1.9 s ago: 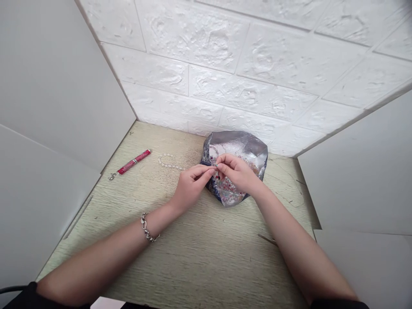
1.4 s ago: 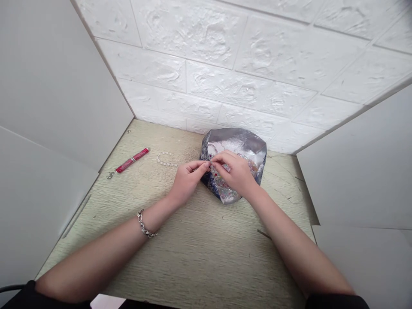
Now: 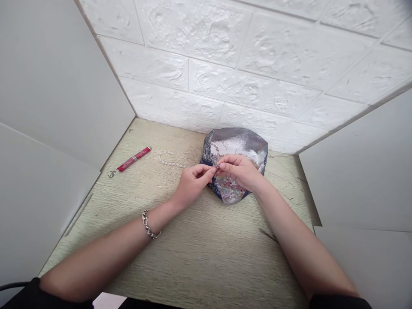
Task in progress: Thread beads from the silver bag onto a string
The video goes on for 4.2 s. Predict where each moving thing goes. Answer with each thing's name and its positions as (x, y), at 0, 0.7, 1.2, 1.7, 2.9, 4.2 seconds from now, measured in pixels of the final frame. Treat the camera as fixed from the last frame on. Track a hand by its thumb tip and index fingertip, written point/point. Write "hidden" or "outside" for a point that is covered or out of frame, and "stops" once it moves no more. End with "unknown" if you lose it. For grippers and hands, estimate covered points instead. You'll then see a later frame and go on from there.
clear string with small beads: (216, 167) (216, 168) (215, 168) (216, 166) (212, 169) (210, 175)
left hand: (216, 171)/(217, 176) (216, 170)/(216, 177) (217, 171)/(216, 177) (215, 169)/(216, 175) (204, 170)/(209, 178) (203, 164)/(209, 173)
right hand: (220, 166)/(218, 166) (218, 168)/(217, 167) (216, 168)/(215, 168) (222, 160)/(221, 163) (232, 161)/(231, 167) (336, 126)/(330, 128)

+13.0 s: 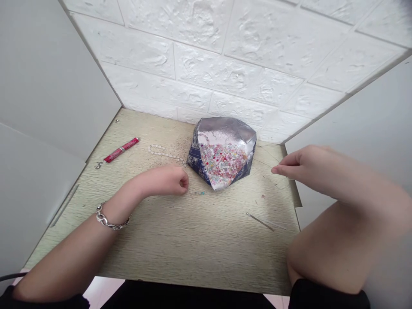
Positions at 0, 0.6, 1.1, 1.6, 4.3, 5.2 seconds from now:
left hand: (182, 189)/(181, 196) (180, 191)/(181, 196) (192, 173)/(179, 186) (204, 163)/(214, 179) (204, 163)/(203, 165) (203, 165)/(208, 162)
right hand: (277, 171)/(298, 184) (291, 178)/(295, 187) (281, 196)/(275, 186) (213, 187)/(209, 198) (251, 132)/(237, 141) (202, 169)/(203, 177)

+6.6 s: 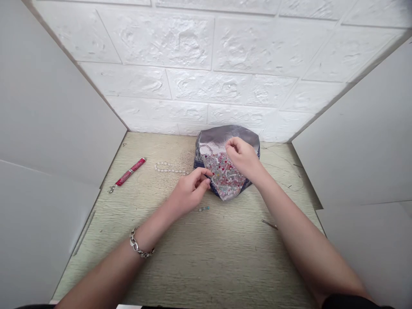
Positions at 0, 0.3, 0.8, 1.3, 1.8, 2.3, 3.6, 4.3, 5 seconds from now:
clear string with small beads: (203, 209) (203, 210) (204, 212) (204, 210) (205, 210) (205, 210) (203, 211) (222, 192) (222, 192)
left hand: (209, 181)/(211, 178) (204, 188)/(212, 177) (205, 188)/(212, 181) (211, 189)/(218, 189) (209, 190)/(218, 189) (220, 193)/(221, 189) (223, 191)/(223, 192) (221, 194)/(224, 197) (219, 194)/(219, 199)
right hand: (228, 149)/(227, 151) (246, 155)/(245, 161) (222, 188)/(220, 189) (230, 185)/(228, 187) (230, 189)/(227, 191) (233, 187)/(230, 189) (233, 188)/(229, 187) (225, 192)/(223, 189) (225, 193)/(221, 189)

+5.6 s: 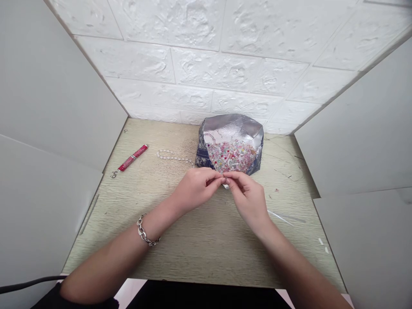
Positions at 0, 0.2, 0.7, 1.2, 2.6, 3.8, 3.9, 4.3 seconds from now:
clear string with small beads: (224, 178) (224, 178) (208, 195) (206, 195) (225, 193) (209, 197) (209, 197) hidden
left hand: (223, 181)/(224, 183) (224, 179)/(227, 182) (230, 182)/(228, 187) (227, 180)/(223, 185) (225, 197)/(226, 199) (205, 160)/(211, 169) (206, 160)/(211, 170) (238, 230)/(233, 242)
right hand: (228, 180)/(221, 176) (229, 180)/(221, 176) (232, 183)/(227, 184) (277, 174)/(268, 175) (272, 170)/(266, 178) (281, 183)/(274, 162) (286, 184)/(277, 163) (242, 224)/(227, 182)

